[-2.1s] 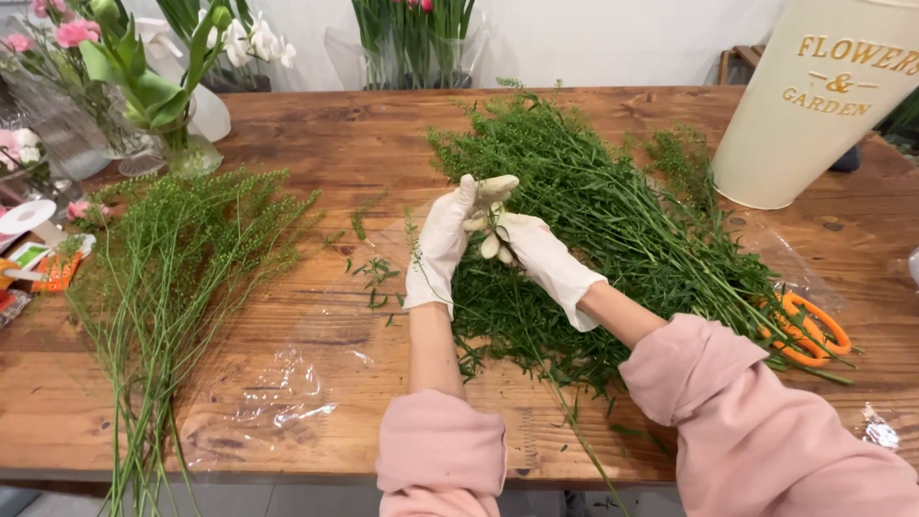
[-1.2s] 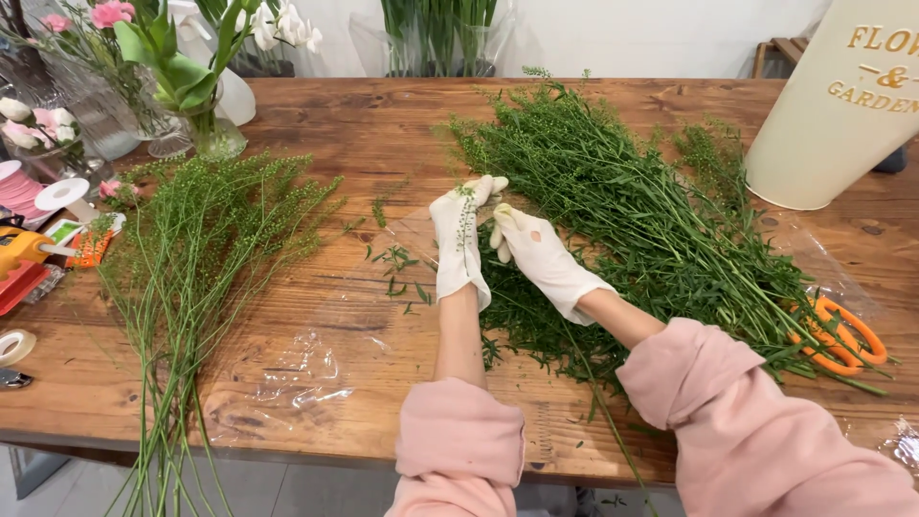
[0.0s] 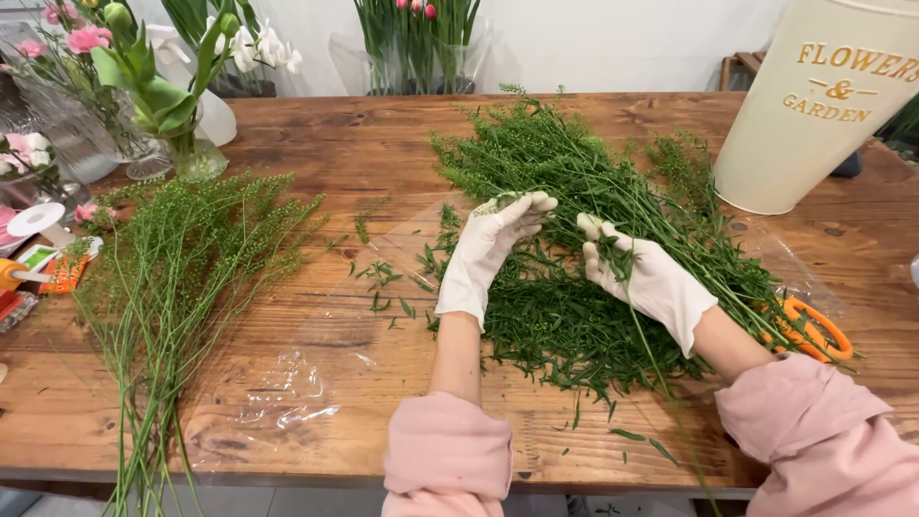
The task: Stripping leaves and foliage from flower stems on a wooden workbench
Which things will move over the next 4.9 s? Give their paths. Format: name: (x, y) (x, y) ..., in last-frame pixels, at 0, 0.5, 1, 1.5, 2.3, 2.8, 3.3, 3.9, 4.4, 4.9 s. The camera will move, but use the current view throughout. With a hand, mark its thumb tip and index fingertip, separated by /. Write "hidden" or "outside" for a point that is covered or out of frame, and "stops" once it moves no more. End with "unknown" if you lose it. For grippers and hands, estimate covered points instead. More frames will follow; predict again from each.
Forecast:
thin green pennycress stem: (610, 258) (599, 252) (566, 247) (535, 244) (574, 263) (589, 241) (598, 243) (612, 244) (598, 244) (607, 250)
left hand: (530, 200)/(544, 194) (481, 173)/(505, 162) (516, 168)/(532, 166) (469, 184)/(487, 184) (410, 174)/(416, 178) (568, 191)/(576, 222) (547, 179)/(581, 190) (562, 214)/(568, 235) (578, 204)/(585, 220) (509, 189)/(524, 197)
right hand: (606, 228)/(586, 223) (607, 231)/(585, 226) (509, 198)/(506, 205) (541, 245)/(547, 240) (634, 277)/(625, 296) (608, 261)/(596, 253) (617, 247)/(595, 251) (620, 258)/(602, 262) (622, 269)/(592, 266) (616, 264)/(592, 266)

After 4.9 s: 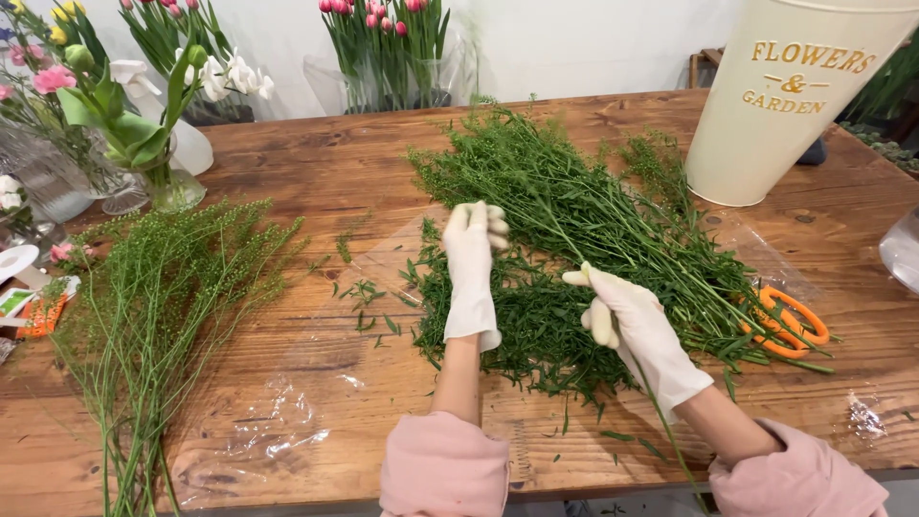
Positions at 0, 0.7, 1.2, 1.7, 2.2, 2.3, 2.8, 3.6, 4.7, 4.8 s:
thin green pennycress stem: (577, 256) (578, 263) (587, 264) (601, 256) (170, 267) (106, 321) (131, 345) hidden hidden hidden
leafy branched green pennycress stem: (671, 194) (671, 194) (671, 194) (671, 194) (671, 194) (671, 194) (671, 194) (691, 214) (581, 276) (575, 273)
left hand: (480, 201)/(495, 207) (479, 206)/(479, 206) (522, 225)/(532, 233) (607, 232)/(612, 246) (194, 191)/(233, 211) (112, 233)/(160, 262) (110, 341)/(92, 362) (105, 221)/(112, 214) (556, 217)/(574, 220) (561, 205)/(579, 207)
right hand: (586, 269)/(564, 272) (588, 278)/(570, 285) (597, 282)/(583, 289) (603, 267)/(583, 277) (529, 408)/(525, 447) (564, 387)/(554, 420) (693, 283)/(675, 307) (722, 204)/(709, 219) (611, 315)/(620, 327) (608, 321)/(602, 325)

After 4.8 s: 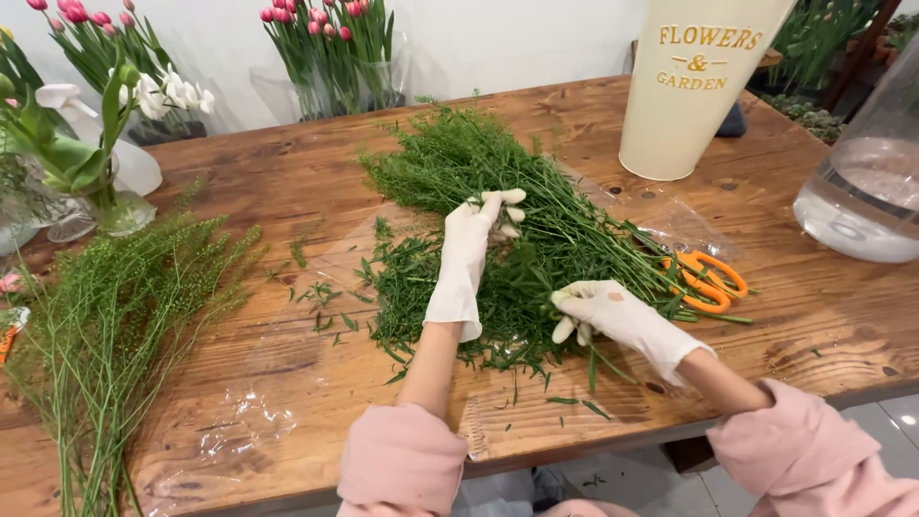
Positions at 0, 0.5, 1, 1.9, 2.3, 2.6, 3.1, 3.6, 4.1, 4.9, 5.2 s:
leafy branched green pennycress stem: (528, 258) (538, 196) (491, 226) (442, 211) (503, 226) (514, 235) (508, 229) (491, 242) (480, 256) (447, 255) (460, 257)
left hand: (499, 194)/(516, 194) (483, 198)/(504, 198) (473, 204)/(477, 208) (406, 189)/(417, 182) (498, 213)/(495, 218) (474, 204)/(474, 213) (452, 200)/(445, 187) (444, 202)/(426, 182) (388, 186)/(377, 167) (361, 197)/(376, 193) (342, 193)/(357, 193)
right hand: (551, 298)/(549, 304) (555, 260)/(544, 254) (482, 232)/(501, 271) (650, 227)/(593, 219) (544, 266)/(531, 282) (580, 285)/(564, 299) (577, 244)/(581, 247) (488, 244)/(488, 231) (490, 270)/(490, 262) (411, 243)/(414, 249) (442, 249)/(443, 272)

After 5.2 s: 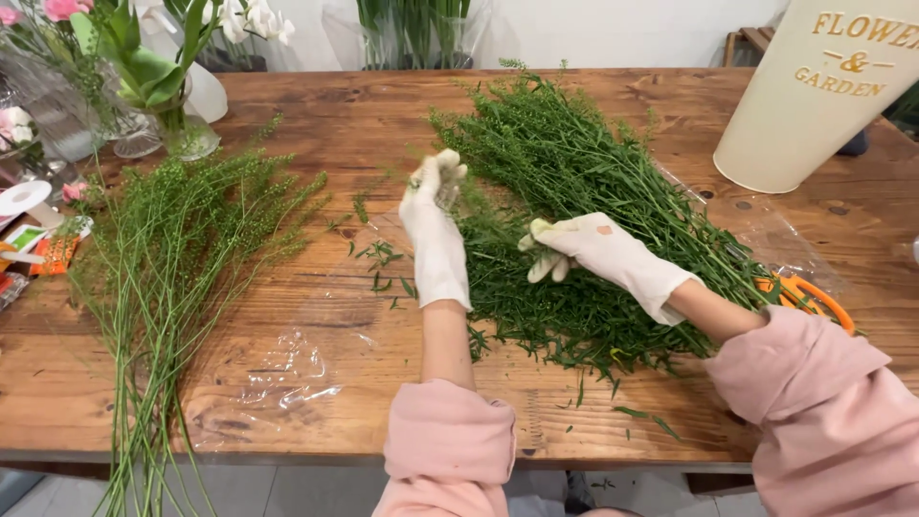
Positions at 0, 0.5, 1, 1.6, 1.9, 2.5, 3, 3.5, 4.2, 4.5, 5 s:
leafy branched green pennycress stem: (538, 244) (560, 223) (538, 218) (601, 229) (579, 237) (554, 236) (669, 206) (566, 240) (615, 266) (623, 277) (582, 239)
left hand: (429, 155)/(444, 157) (525, 156)/(530, 160) (496, 147)/(533, 135) (517, 151)/(528, 149) (580, 178)/(595, 187) (504, 162)/(530, 170) (553, 184)/(567, 221) (559, 171)/(556, 138) (504, 153)/(519, 119) (529, 161)/(537, 146) (546, 170)/(546, 167)
right hand: (529, 233)/(523, 258) (565, 212)/(559, 194) (507, 194)/(508, 193) (618, 190)/(617, 168) (581, 185)/(557, 213) (568, 258)/(558, 267) (659, 212)/(636, 204) (639, 222)/(622, 238) (632, 282)/(610, 279) (637, 310)/(631, 318) (532, 204)/(526, 204)

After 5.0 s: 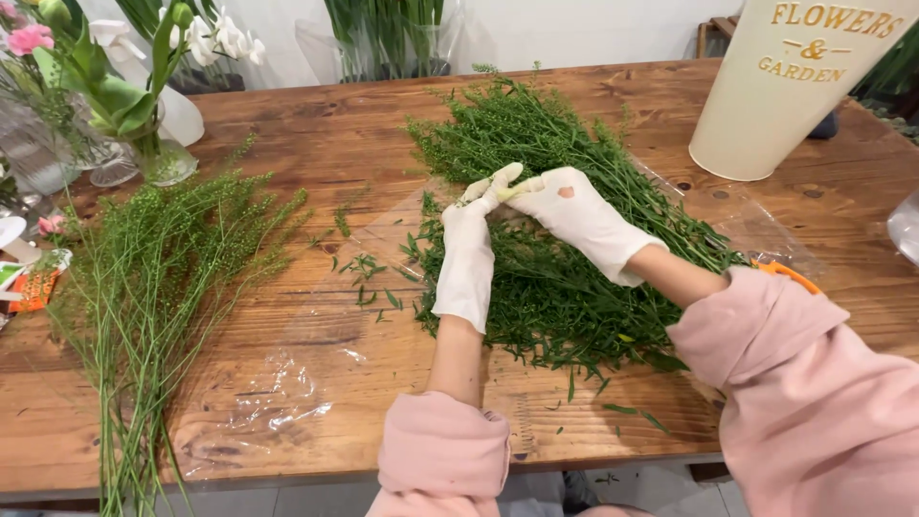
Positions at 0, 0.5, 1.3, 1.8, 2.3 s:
leafy branched green pennycress stem: (553, 237) (604, 240) (565, 238) (583, 234) (583, 237)
left hand: (513, 172)/(514, 169) (476, 153)/(511, 152) (472, 168)/(501, 179) (585, 205)/(578, 222) (505, 155)/(515, 171)
right hand: (500, 206)/(496, 207) (578, 199)/(559, 207) (577, 252)/(562, 273) (581, 242)/(573, 261) (589, 244)/(571, 257)

